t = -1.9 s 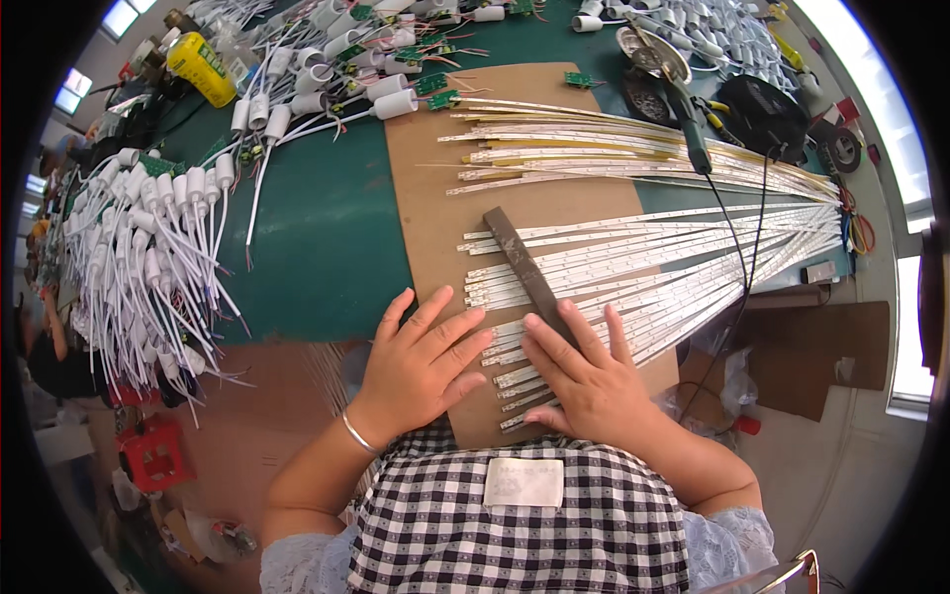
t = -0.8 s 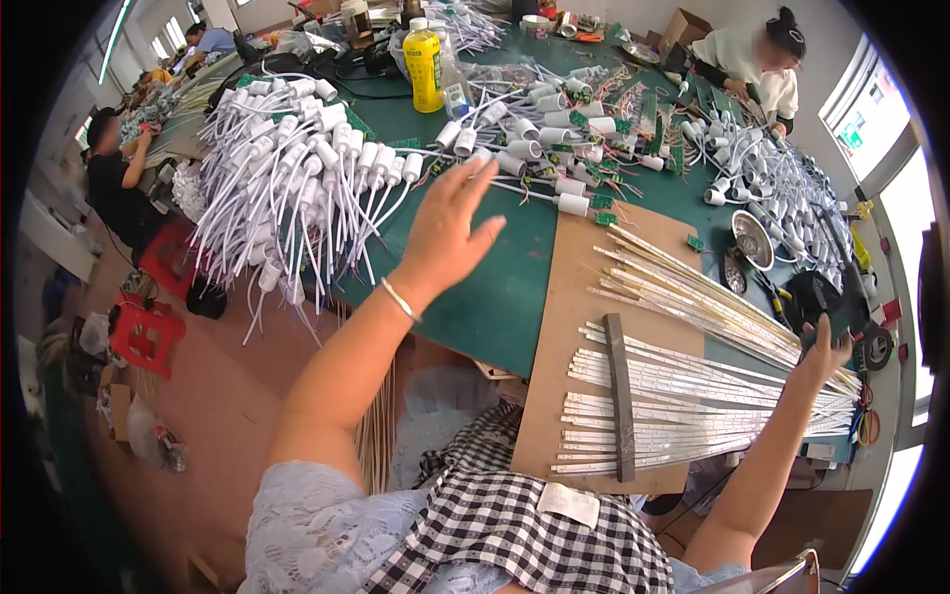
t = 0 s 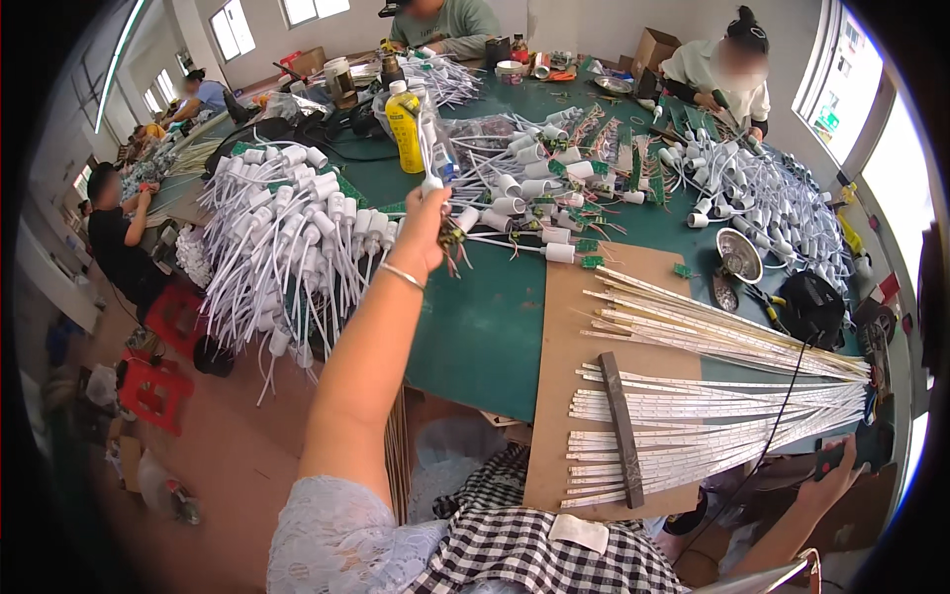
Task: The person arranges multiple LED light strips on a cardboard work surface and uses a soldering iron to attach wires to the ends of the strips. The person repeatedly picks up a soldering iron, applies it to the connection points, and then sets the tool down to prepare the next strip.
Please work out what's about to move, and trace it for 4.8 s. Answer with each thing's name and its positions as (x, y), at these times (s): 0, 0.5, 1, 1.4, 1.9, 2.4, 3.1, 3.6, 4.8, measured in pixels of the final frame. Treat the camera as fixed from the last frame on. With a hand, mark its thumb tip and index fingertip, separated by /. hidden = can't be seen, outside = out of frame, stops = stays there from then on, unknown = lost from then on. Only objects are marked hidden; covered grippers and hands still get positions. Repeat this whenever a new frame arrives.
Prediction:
green soldering gun: (870, 438) (863, 471) (852, 462) (850, 451) (850, 456) (850, 451) (833, 441) (740, 486) (667, 551)
white wired cap with circuit board: (428, 161) (424, 143) (421, 137) (492, 102) (497, 291) (497, 291) (514, 287) (477, 362) (466, 464)
white wired cap with circuit board: (433, 189) (514, 281) stops
white wired cap with circuit board: hidden (505, 237) (505, 237) (505, 237) (505, 237) (490, 254) (485, 262) stops
left hand: (447, 188)/(436, 187) (460, 188)/(446, 176) (420, 170)/(417, 169) (441, 134)/(449, 127) (418, 213)/(423, 210) (368, 251)/(388, 247) (542, 322)/(550, 300) (555, 396)/(559, 388) (533, 506)/(538, 503)
right hand: (850, 436)/(853, 435) (845, 465)/(844, 465) (835, 461)/(834, 461) (833, 447)/(831, 444) (831, 454)/(830, 450) (834, 449)/(831, 445) (791, 472)/(804, 459) (695, 523)/(707, 500) (646, 574)/(642, 551)

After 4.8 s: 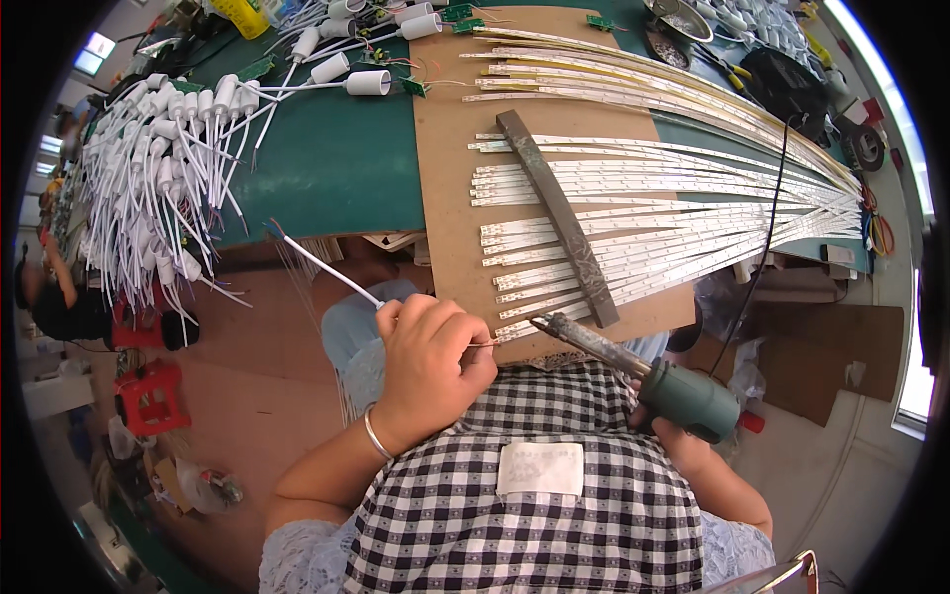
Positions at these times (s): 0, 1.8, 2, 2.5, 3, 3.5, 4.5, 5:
green soldering gun: (671, 392) (620, 310) (621, 314) (614, 313) (642, 316) (751, 316) (713, 398) (659, 423)
white wired cap with circuit board: (395, 315) hidden hidden hidden (409, 347) hidden hidden hidden
left hand: (472, 349)/(475, 344) (468, 363)/(467, 356) (478, 356)/(476, 352) (478, 356)/(476, 351) (433, 342)/(431, 340) (440, 329)/(437, 326) (491, 363)/(490, 354) (491, 359)/(485, 357)
right hand: (650, 423)/(639, 390) (594, 369)/(582, 277) (593, 371)/(590, 271) (584, 372)/(582, 272) (610, 376)/(596, 287) (710, 344)/(732, 290) (677, 431)/(681, 369) (646, 467)/(641, 403)

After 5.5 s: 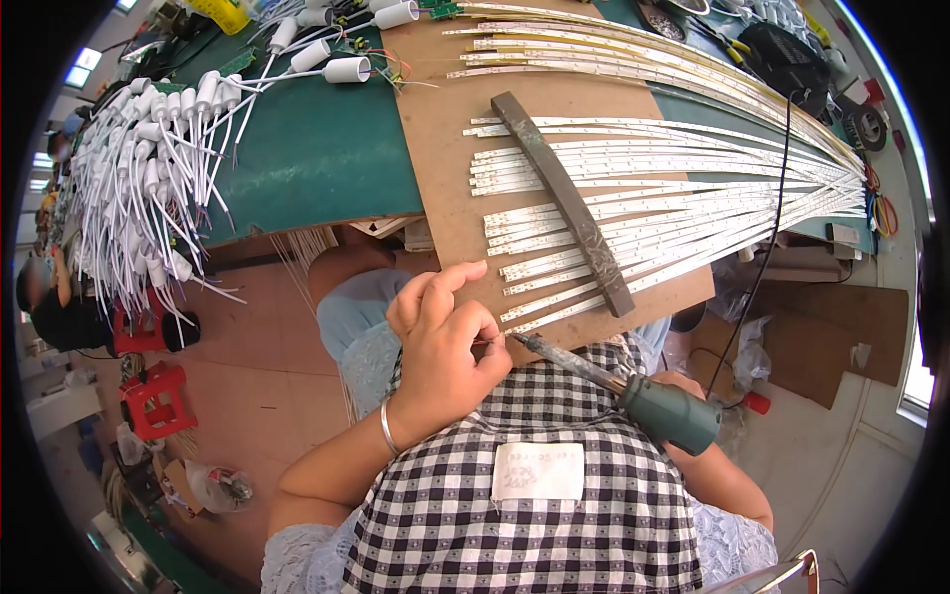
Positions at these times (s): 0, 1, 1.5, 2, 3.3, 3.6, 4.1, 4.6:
green soldering gun: (655, 405) (681, 401) (628, 281) hidden (665, 406) (657, 400) (701, 396) (700, 374)
right hand: (644, 453)/(642, 382) (656, 435)/(652, 378) (611, 347)/(582, 253) unknown

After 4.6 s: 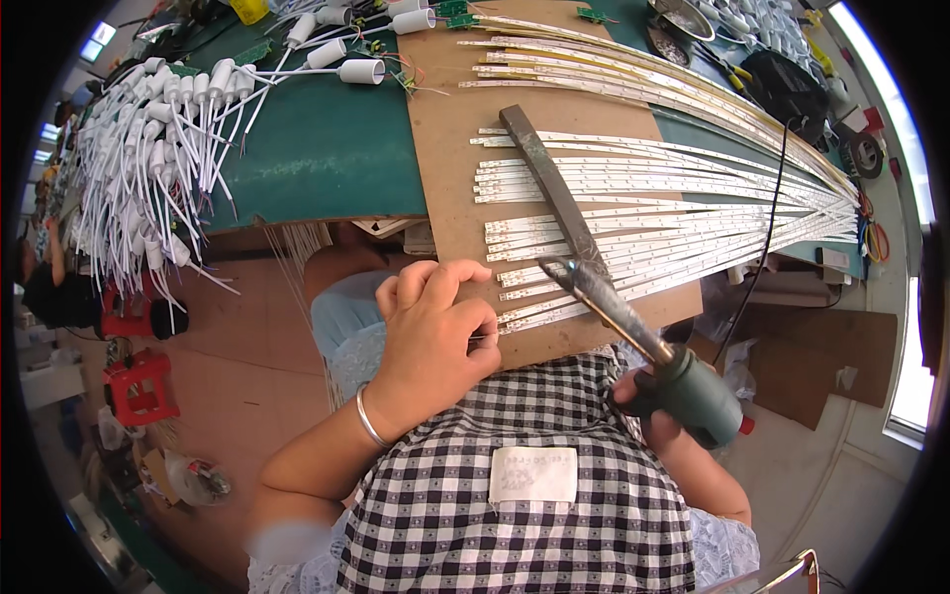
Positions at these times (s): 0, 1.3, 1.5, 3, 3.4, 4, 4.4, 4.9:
green soldering gun: (686, 386) (617, 308) (612, 308) (645, 411) (659, 414) (717, 370) (716, 362) (726, 352)
left hand: (479, 340)/(478, 339) (464, 341)/(463, 330) (472, 340)/(471, 334) (475, 341)/(473, 343) (475, 341)/(473, 343) (472, 342)/(471, 342) (475, 344)/(474, 344) (429, 256)/(425, 241)
right hand: (644, 408)/(638, 364) (579, 362)/(584, 258) (578, 365)/(584, 258) (622, 435)/(629, 396) (631, 436)/(631, 399) (690, 405)/(659, 349) (690, 399)/(658, 344) (697, 382)/(674, 331)

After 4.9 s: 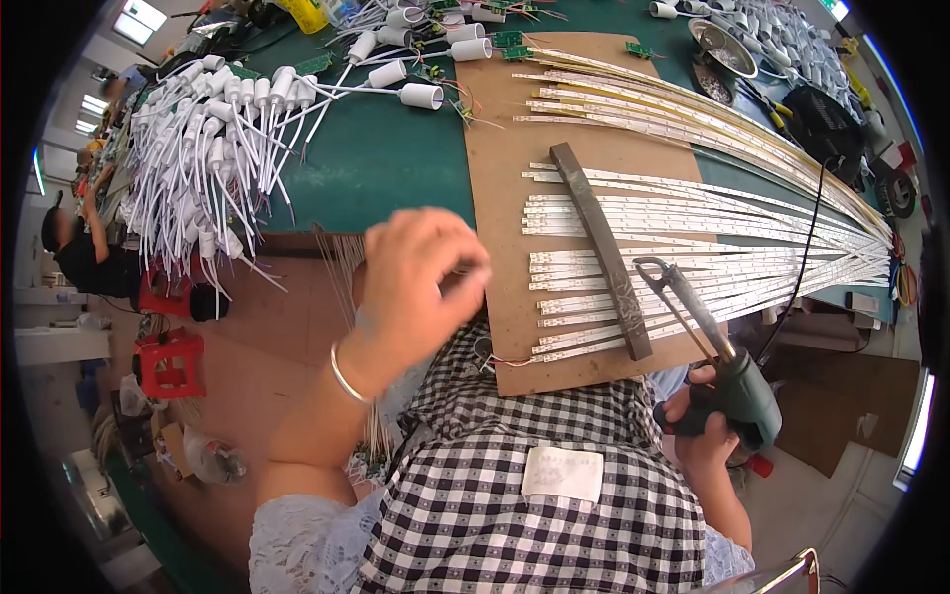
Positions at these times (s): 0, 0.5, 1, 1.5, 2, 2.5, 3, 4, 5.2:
green soldering gun: (745, 392) (738, 393) (729, 393) (719, 400) (708, 416) (690, 435) (680, 450) (663, 442) (653, 335)
white wired cap with circuit board: (422, 97) (414, 92) (410, 116) (446, 286) (465, 296) (462, 297) stops
left hand: (477, 278)/(473, 265) (483, 115)/(476, 105) (480, 131)/(479, 126) (503, 360)/(499, 348) (526, 363)/(524, 362) stops
right hand: (714, 419)/(699, 368) (709, 421)/(690, 369) (703, 423)/(682, 375) (694, 428)/(670, 382) (680, 440)/(660, 401) (661, 451)/(655, 431) (646, 473)/(661, 429) (636, 467)/(657, 417) (622, 388)/(616, 303)

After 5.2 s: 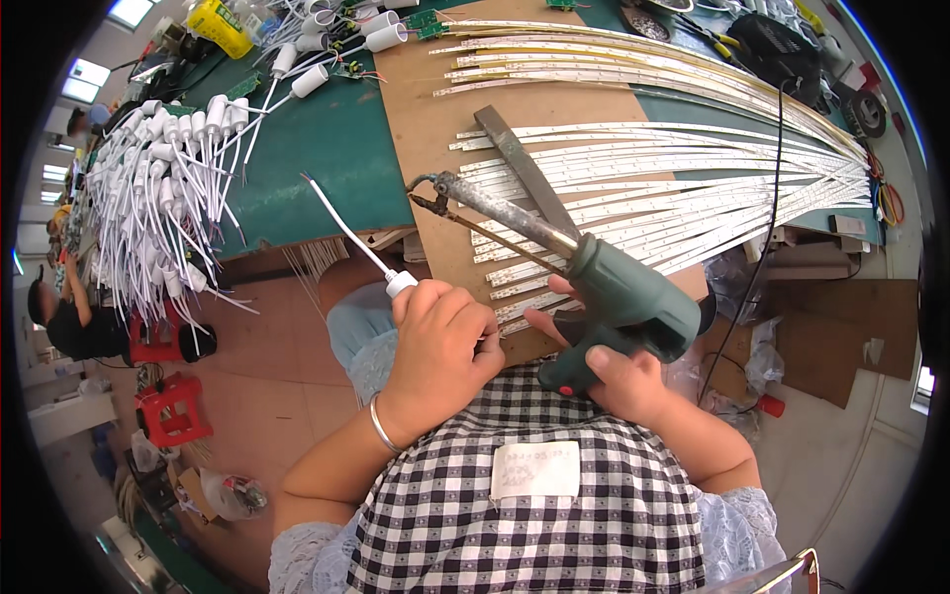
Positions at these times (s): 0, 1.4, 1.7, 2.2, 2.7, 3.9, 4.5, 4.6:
green soldering gun: (617, 288) (603, 293) (671, 307) (658, 408) (649, 401) (602, 294) stops
right hand: (591, 351)/(574, 262) (575, 353)/(566, 269) (623, 372)/(603, 293) (634, 452)/(647, 382) (628, 441)/(642, 379) (569, 353)/(559, 275) stops

